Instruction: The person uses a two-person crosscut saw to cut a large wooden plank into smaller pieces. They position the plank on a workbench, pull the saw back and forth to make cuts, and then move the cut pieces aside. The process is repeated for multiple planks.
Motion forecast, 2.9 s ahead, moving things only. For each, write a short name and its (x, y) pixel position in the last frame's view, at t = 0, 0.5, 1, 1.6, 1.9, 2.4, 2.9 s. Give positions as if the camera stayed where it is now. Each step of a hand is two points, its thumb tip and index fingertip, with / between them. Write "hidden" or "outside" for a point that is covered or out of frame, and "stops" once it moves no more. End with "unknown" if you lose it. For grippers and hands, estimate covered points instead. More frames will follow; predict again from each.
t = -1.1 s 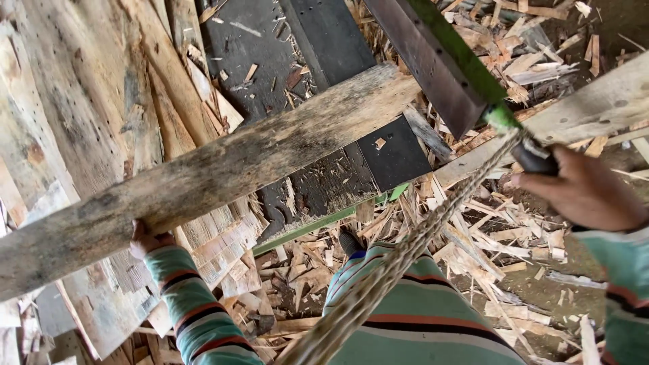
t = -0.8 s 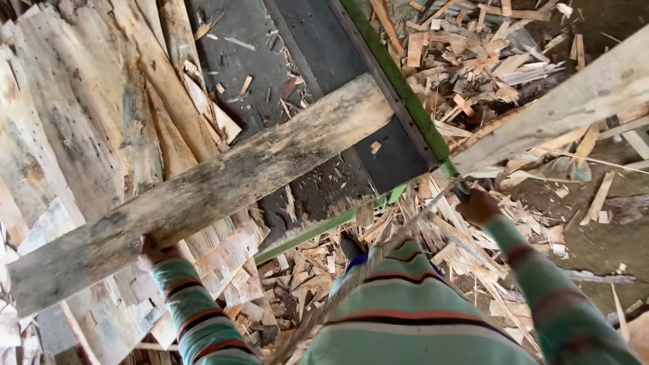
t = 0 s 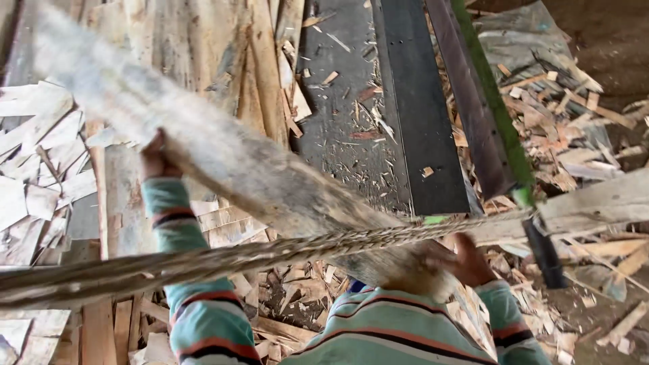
long weathered wooden plank: (238, 170) (365, 100) (398, 90) (411, 79) (416, 91) (422, 102) (403, 116)
green cutter blade lever with black handle: (479, 101) (479, 101) (479, 101) (476, 85) (481, 82) (468, 103) (492, 88)
left hand: (158, 131)/(162, 129) (351, 171)/(354, 171) (403, 228)/(402, 227) (424, 189)/(416, 186) (422, 181)/(413, 181) (420, 186)/(413, 188) (380, 237)/(388, 234)
right hand: (431, 257)/(449, 225) (431, 244)/(436, 247) (511, 246)/(502, 235) (511, 226)/(516, 213) (520, 220)/(525, 203) (478, 240)/(488, 232) (522, 217)/(518, 223)

